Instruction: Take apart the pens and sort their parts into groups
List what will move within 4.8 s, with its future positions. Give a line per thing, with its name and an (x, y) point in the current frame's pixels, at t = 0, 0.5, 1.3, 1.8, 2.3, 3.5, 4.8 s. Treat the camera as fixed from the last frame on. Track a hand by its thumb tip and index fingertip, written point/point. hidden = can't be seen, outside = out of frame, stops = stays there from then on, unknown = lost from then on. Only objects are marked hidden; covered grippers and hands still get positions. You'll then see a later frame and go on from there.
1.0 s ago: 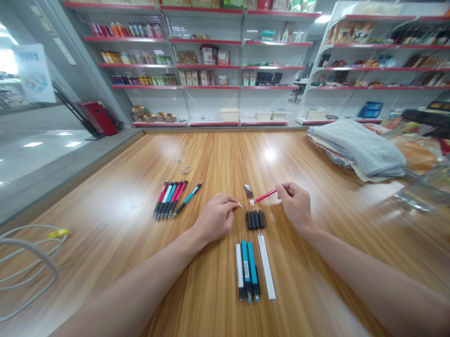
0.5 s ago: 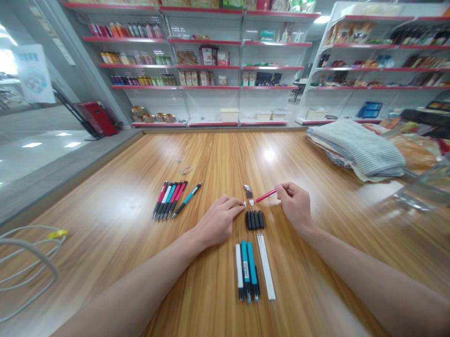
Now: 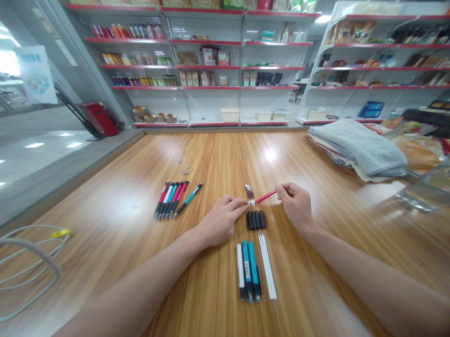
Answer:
red pen barrel: (266, 196) (266, 196) (256, 205) (223, 181) (228, 185) (253, 204) (229, 263)
left hand: (234, 219)/(253, 207) (235, 220)/(254, 206) (248, 217)/(253, 207) (228, 191)/(230, 192) (229, 193)/(231, 195) (240, 202)/(240, 203) (232, 250)/(234, 238)
right hand: (279, 186)/(277, 193) (278, 186)/(277, 193) (269, 197)/(265, 196) (275, 193)/(267, 195) (273, 195)/(266, 196) (261, 212)/(259, 204) (269, 206)/(267, 214)

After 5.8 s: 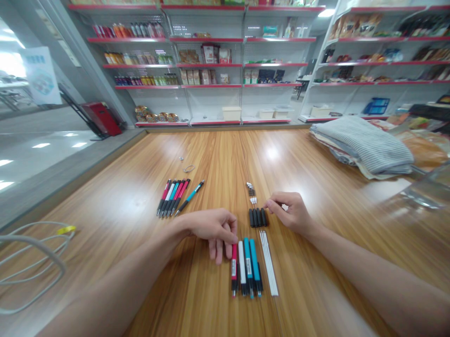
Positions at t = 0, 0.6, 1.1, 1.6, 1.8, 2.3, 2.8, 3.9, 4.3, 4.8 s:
teal pen: (191, 197) (191, 197) (205, 188) (223, 185) (231, 199) (243, 201) (256, 187) (245, 199) (243, 200) (242, 202)
left hand: (240, 244)/(235, 240) (242, 231)/(237, 230) (203, 196)/(200, 193) (226, 191)/(224, 186) (236, 202)/(233, 197) (245, 228)/(242, 193) (231, 278)/(260, 205) (232, 197)/(234, 199) (231, 198)/(230, 206) (231, 197)/(226, 209)
right hand: (269, 204)/(267, 211) (269, 204)/(268, 211) (269, 204)/(267, 211) (268, 201)/(265, 201) (264, 203)/(261, 187) (265, 203)/(259, 201) (271, 195)/(266, 196) (269, 197)/(274, 209) (267, 198)/(271, 209) (266, 201)/(270, 210)

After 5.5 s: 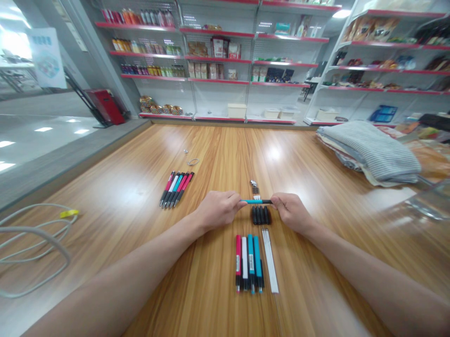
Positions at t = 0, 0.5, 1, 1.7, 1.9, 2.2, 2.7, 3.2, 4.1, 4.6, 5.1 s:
left hand: (244, 204)/(235, 207) (242, 195)/(229, 211) (244, 204)/(237, 202) (245, 208)/(232, 207) (245, 208)/(231, 212) (242, 201)/(240, 199) (247, 207)/(236, 206) (241, 197)/(233, 205) (249, 207)/(250, 206) (249, 211)/(250, 211) (246, 207)/(248, 207)
right hand: (272, 199)/(278, 212) (272, 201)/(275, 209) (271, 196)/(281, 213) (270, 197)/(283, 212) (270, 199)/(281, 214) (270, 204)/(269, 213) (267, 206)/(271, 216) (267, 203)/(265, 203) (265, 206)/(271, 216) (265, 208)/(270, 216) (267, 206)/(263, 207)

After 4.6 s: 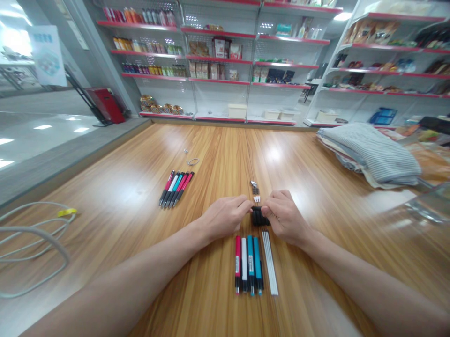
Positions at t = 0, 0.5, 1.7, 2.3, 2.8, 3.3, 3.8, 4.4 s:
teal pen: (253, 208) (253, 205) (235, 190) (233, 189) (234, 190) (233, 190) (242, 197) (243, 201)
left hand: (249, 212)/(250, 211) (246, 208)/(248, 208) (237, 194)/(240, 191) (237, 193)/(237, 192) (237, 193)/(238, 191) (237, 194)/(236, 194) (241, 201)/(247, 197) (246, 205)/(243, 207)
right hand: (265, 209)/(270, 217) (267, 207)/(263, 208) (256, 176)/(256, 178) (259, 178)/(253, 179) (260, 179)/(255, 180) (261, 179)/(255, 180) (271, 185)/(267, 188) (254, 204)/(255, 203)

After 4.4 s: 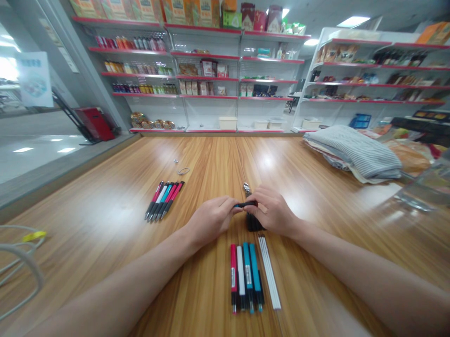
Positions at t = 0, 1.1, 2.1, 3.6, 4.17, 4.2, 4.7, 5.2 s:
black pen grip: (248, 203) (246, 203) (258, 198) (276, 224) (268, 221) (268, 221) (266, 221) (264, 221)
white ink refill: hidden hidden (239, 206) (241, 211) (241, 211) (241, 211) (242, 213) (251, 222)
left hand: (239, 210)/(236, 213) (240, 210)/(237, 211) (241, 210)/(226, 217) (242, 213)/(229, 219) (242, 214)/(230, 219) (242, 214)/(230, 219) (244, 216)/(231, 221) (247, 226)/(241, 228)
right hand: (248, 208)/(249, 208) (252, 206)/(248, 189) (258, 198)/(256, 195) (273, 220)/(283, 226) (267, 219)/(276, 225) (267, 219)/(276, 225) (265, 217)/(273, 226) (264, 219)/(271, 226)

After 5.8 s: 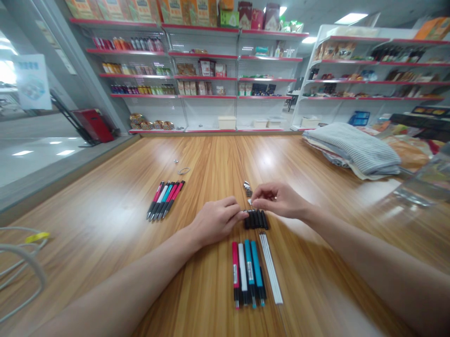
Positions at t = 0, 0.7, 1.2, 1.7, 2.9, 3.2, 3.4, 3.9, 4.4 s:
white ink refill: (247, 212) (240, 201) (242, 201) (243, 203) (286, 247) (281, 267) (277, 265) (278, 267) (279, 269)
small metal spring: (251, 206) (261, 186) (254, 192) (254, 194) hidden hidden hidden hidden hidden
left hand: (244, 216)/(236, 219) (239, 205)/(229, 212) (240, 206)/(230, 213) (241, 208)/(234, 213) (237, 205)/(231, 214) stops
right hand: (253, 204)/(256, 206) (264, 186)/(265, 189) (256, 190)/(260, 195) (259, 195)/(257, 196) (297, 226)/(303, 229) (286, 238)/(297, 240) (284, 241)/(296, 241) (277, 250)/(296, 250) (282, 263)/(296, 257)

